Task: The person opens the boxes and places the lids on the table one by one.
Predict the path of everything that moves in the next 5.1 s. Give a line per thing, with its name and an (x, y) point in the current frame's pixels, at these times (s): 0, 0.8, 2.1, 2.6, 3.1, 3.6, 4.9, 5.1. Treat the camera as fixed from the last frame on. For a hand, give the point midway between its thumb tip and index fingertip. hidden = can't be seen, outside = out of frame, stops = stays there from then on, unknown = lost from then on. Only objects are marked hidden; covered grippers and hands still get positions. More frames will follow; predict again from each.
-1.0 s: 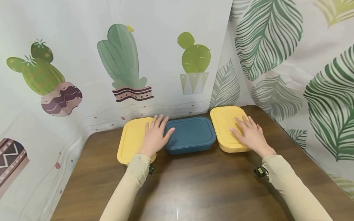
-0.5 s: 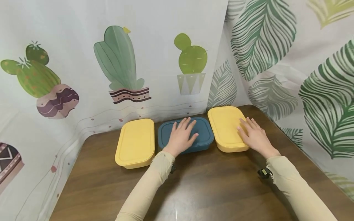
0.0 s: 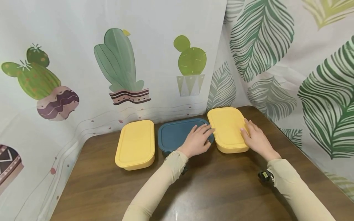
right hand: (245, 124) (245, 126) (252, 125) (252, 124) (250, 123) (248, 123) (254, 130) (253, 129)

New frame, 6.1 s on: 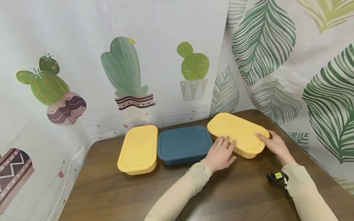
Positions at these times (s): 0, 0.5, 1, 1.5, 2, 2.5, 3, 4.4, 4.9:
left hand: (237, 149) (243, 154) (244, 155) (248, 161) (246, 155) (226, 146) (228, 148) (234, 150) (229, 146)

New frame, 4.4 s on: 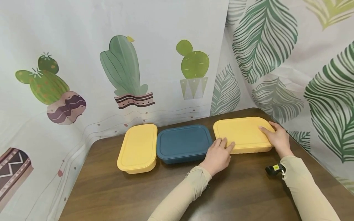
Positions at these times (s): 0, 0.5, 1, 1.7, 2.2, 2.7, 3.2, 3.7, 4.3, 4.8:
left hand: (234, 150) (229, 145) (233, 147) (235, 142) (232, 140) (228, 138) (223, 138) stops

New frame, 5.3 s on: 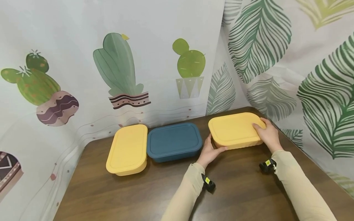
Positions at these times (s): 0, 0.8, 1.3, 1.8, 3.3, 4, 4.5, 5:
right hand: (260, 119) (261, 117) (244, 125) (239, 135) (237, 138) stops

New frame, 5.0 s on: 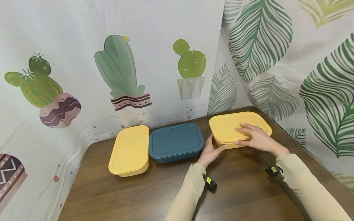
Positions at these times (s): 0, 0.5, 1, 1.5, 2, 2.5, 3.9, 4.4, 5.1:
right hand: (237, 136) (237, 136) (236, 136) (236, 134) (234, 135) (233, 133) (233, 130) (234, 130) (235, 128)

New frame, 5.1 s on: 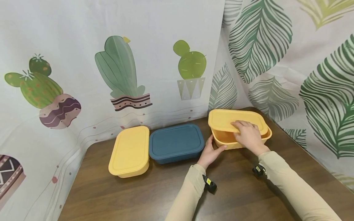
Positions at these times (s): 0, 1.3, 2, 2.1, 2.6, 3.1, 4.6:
yellow plastic lid: (238, 122) (239, 118) (240, 116) (240, 115) (241, 114) (242, 115) (243, 110)
right hand: (235, 128) (240, 123) (241, 120) (241, 119) (242, 117) (244, 117) (248, 111)

